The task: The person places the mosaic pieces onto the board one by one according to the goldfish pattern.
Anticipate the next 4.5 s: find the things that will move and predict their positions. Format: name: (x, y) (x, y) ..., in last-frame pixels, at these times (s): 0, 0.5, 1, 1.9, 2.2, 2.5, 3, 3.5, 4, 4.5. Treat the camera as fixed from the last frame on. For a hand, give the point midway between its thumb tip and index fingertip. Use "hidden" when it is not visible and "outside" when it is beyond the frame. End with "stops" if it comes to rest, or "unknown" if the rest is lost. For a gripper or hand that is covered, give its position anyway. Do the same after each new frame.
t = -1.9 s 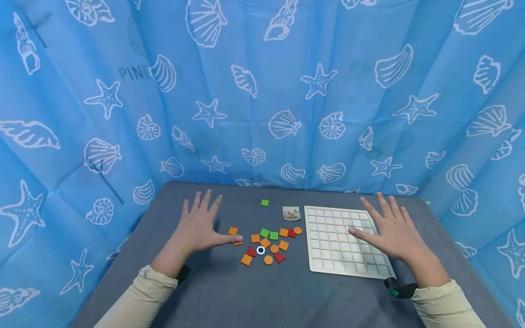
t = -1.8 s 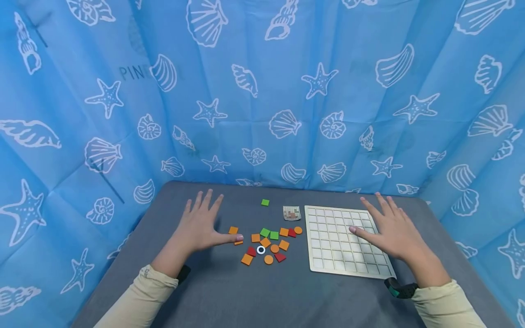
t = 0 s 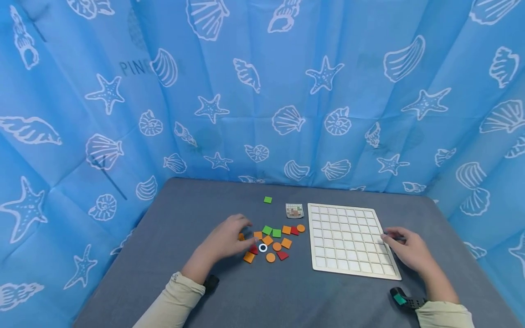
orange round mosaic piece: (301, 228) (301, 228) (301, 228) (301, 228) (301, 228) (301, 228) (302, 228) (302, 228) (308, 224) (317, 220)
left hand: (260, 234) (280, 235) (296, 233) (309, 228) (310, 229) (309, 229) (310, 231) (309, 229) (315, 225) (322, 221)

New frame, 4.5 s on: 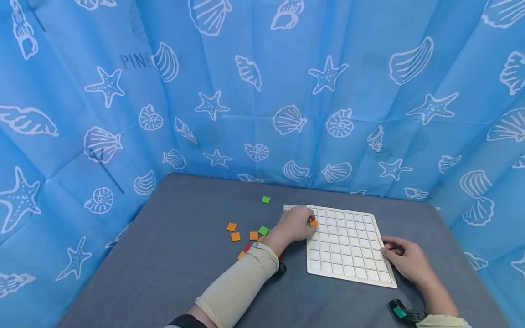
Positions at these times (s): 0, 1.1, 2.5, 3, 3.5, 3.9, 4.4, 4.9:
left hand: (320, 224) (320, 227) (284, 239) (281, 244) (281, 246) stops

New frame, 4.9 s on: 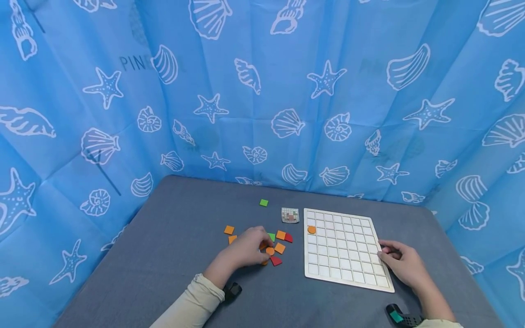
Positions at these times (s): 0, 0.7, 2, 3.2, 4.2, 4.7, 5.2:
orange round mosaic piece: (270, 251) (269, 253) (299, 242) (312, 246) stops
left hand: (277, 252) (276, 254) (305, 245) (317, 248) (304, 239) (289, 243) (276, 250)

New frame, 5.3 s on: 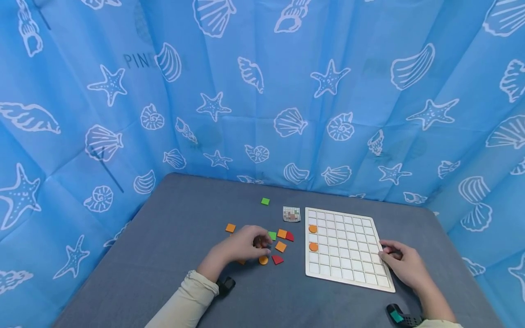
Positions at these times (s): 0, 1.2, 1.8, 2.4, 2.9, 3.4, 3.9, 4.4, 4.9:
orange round mosaic piece: (263, 260) (263, 260) (264, 260) (278, 250) (304, 250) (323, 252) (325, 257) stops
left hand: (277, 250) (269, 261) (270, 261) (284, 253) (310, 253) (329, 255) (331, 259) stops

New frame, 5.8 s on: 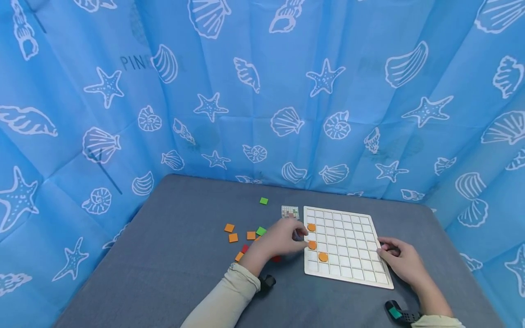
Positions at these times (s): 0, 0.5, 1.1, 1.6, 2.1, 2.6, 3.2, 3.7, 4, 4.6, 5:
red quarter-circle mosaic piece: (289, 236) (289, 236) (289, 236) (288, 240) (287, 243) (288, 244) (290, 245) (290, 246) (291, 246) (291, 249) (300, 247)
left hand: (313, 240) (295, 232) (298, 238) (297, 239) (297, 243) (298, 245) (298, 247) (299, 249) (299, 250) (299, 251) (308, 249)

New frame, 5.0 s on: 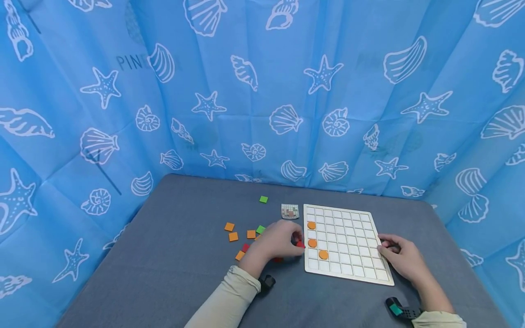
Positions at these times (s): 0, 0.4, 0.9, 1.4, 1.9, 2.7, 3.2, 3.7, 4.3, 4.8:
red quarter-circle mosaic piece: (300, 245) (325, 246) (331, 250) (331, 253) (333, 254) stops
left hand: (309, 247) (331, 248) (338, 254) (338, 255) (337, 256) (339, 255) (331, 245) (293, 233) (267, 242) (261, 249)

